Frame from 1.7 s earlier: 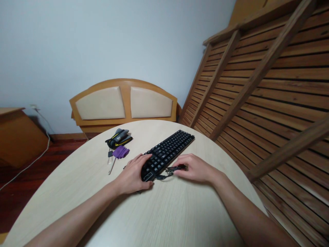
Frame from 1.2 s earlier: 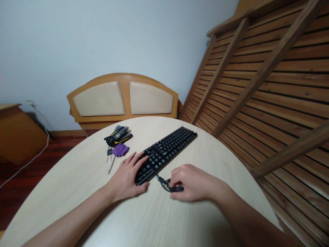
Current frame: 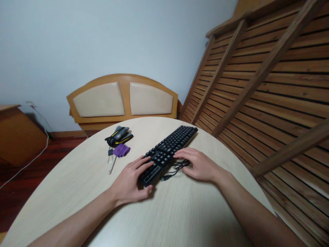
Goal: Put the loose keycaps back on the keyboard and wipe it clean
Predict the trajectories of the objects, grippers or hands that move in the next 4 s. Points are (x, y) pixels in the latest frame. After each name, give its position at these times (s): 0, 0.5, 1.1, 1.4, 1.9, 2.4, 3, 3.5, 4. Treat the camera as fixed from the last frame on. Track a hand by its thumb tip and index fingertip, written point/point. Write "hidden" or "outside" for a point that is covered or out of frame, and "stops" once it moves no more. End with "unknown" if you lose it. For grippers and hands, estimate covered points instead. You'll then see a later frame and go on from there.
black keyboard: (169, 150) (172, 151) (187, 167) (185, 161) (188, 176) (182, 174) (169, 172) (169, 175) (170, 178)
coiled black USB cable: (178, 166) (186, 158) (185, 154) (176, 147) (164, 149) (158, 153) (151, 151) stops
left hand: (149, 187)/(153, 163) (151, 185)/(155, 163) (149, 189)/(159, 171) (143, 172)/(155, 168) (149, 165)/(148, 167) (144, 163)/(145, 165) (133, 156)/(134, 159) (144, 170)/(140, 164) (135, 155)/(136, 155)
right hand: (184, 167)/(174, 160) (187, 157)/(184, 153) (191, 146)/(180, 141) (182, 140)/(175, 136) (165, 138)/(167, 144) (167, 143)/(169, 148) (178, 182)/(172, 156) (182, 199)/(168, 160) (183, 200)/(167, 165)

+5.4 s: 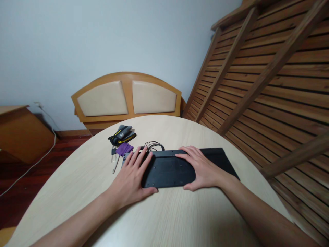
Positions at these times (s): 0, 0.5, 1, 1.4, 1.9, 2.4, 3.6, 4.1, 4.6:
black keyboard: (176, 168) (175, 168) (171, 165) (169, 164) (168, 163) (161, 160) (172, 168) (173, 169) (176, 167)
left hand: (157, 190)/(155, 155) (154, 189)/(155, 155) (151, 186)/(153, 156) (151, 185)/(151, 155) (151, 184)/(149, 157) (148, 179)/(146, 155) (157, 190)/(154, 163) (154, 178)/(149, 159) (141, 166)/(138, 163)
right hand: (187, 189)/(176, 156) (183, 190)/(173, 157) (170, 199)/(160, 169) (169, 192)/(163, 162) (178, 170)/(181, 149) (188, 156)/(194, 140) (173, 190)/(166, 162) (172, 189)/(165, 164) (180, 186)/(171, 163)

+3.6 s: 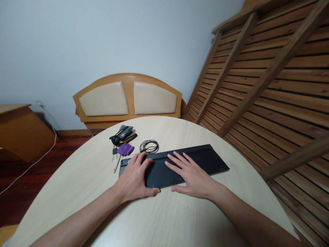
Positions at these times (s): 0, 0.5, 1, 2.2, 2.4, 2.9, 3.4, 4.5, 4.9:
black keyboard: (172, 168) (173, 169) (176, 168) (188, 165) (190, 165) (192, 159) (181, 152) (181, 159) (179, 159)
coiled black USB cable: (149, 147) (149, 147) (149, 147) (157, 165) (159, 167) (159, 167) (159, 167) (200, 191) (199, 186)
left hand: (157, 189)/(155, 163) (154, 177)/(150, 159) (141, 165)/(139, 162) (148, 171)/(157, 162) (145, 164)/(150, 154) (139, 161)/(142, 151) (151, 175)/(158, 159) (146, 168)/(149, 158) (146, 167)/(147, 160)
right hand: (173, 190)/(166, 162) (172, 189)/(165, 164) (180, 186)/(171, 163) (169, 191)/(174, 162) (169, 190)/(171, 166) (182, 187)/(177, 162) (205, 171)/(187, 159) (202, 179)/(191, 169) (199, 172)/(192, 169)

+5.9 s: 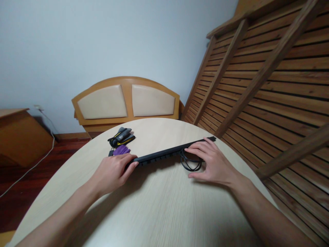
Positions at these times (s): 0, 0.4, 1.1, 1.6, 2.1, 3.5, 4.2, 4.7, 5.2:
black keyboard: (170, 154) (166, 162) (170, 196) (165, 201) (162, 208) (169, 206) stops
coiled black USB cable: (191, 160) (201, 155) (198, 151) (191, 155) (185, 154) (188, 156) stops
left hand: (137, 162)/(137, 161) (135, 162)/(135, 164) (137, 174)/(138, 179) (135, 181)/(135, 187) (138, 178)/(136, 181) (185, 151)/(180, 154) (190, 163)/(181, 158) unknown
right hand: (188, 173)/(185, 151) (197, 157)/(194, 151) (200, 143)/(198, 142) (197, 154)/(191, 146) (190, 156)/(187, 147) (191, 150)/(187, 151) (190, 150)/(186, 149) (189, 157)/(185, 148) (188, 161)/(187, 154)

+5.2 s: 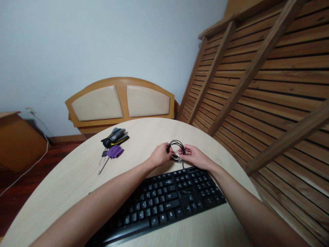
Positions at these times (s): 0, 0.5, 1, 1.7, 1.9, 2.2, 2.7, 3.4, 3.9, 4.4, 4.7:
black keyboard: (160, 200) (160, 200) (160, 200) (160, 200) (160, 200) (160, 200) (160, 200) (160, 200) (158, 202) (159, 185) (163, 169)
coiled black USB cable: (176, 150) (175, 151) (175, 153) (176, 155) (176, 155) (177, 154) (175, 152) (175, 152) (174, 154) (182, 138) (182, 138)
left hand: (174, 155)/(172, 153) (176, 157)/(172, 152) (178, 159)/(175, 152) (176, 149)/(173, 153) (176, 150)/(173, 154) (177, 162)/(178, 152) (176, 154)/(172, 150) (179, 157)/(173, 154) (155, 209)/(158, 168) (147, 213)/(149, 171) (150, 188)/(150, 166)
right hand: (178, 158)/(179, 152) (179, 159)/(177, 147) (179, 156)/(174, 147) (179, 155)/(176, 148) (179, 153)/(176, 147) (179, 151)/(178, 149) (179, 160)/(176, 145) (179, 156)/(177, 149) (174, 170)/(171, 154) (176, 193)/(167, 161) (179, 172)/(176, 150)

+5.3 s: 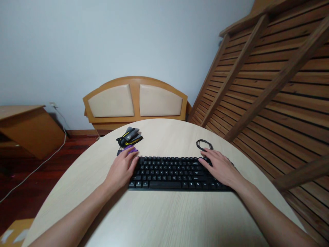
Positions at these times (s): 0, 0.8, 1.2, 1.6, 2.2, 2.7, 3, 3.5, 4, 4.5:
black keyboard: (181, 173) (186, 172) (186, 172) (186, 172) (188, 171) (189, 171) stops
purple cloth: (131, 149) (125, 144) (141, 154) (140, 157) (143, 155) (141, 159) (140, 153) (142, 158) (143, 164) (143, 158)
left hand: (138, 158)/(139, 154) (125, 147)/(125, 146) (138, 157)/(142, 152) (136, 160)/(141, 153) (141, 160)/(145, 159) (137, 166)/(144, 162) (136, 160)/(142, 155) (139, 162)/(146, 158) (138, 171)/(147, 168) (134, 165)/(143, 157)
right hand: (200, 159)/(200, 153) (191, 169)/(189, 157) (190, 163)/(190, 155) (171, 184)/(170, 160) (172, 190)/(170, 163) (171, 189)/(170, 162) (172, 188)/(170, 162) (172, 186)/(170, 161) (172, 182)/(172, 159) (172, 182)/(172, 159)

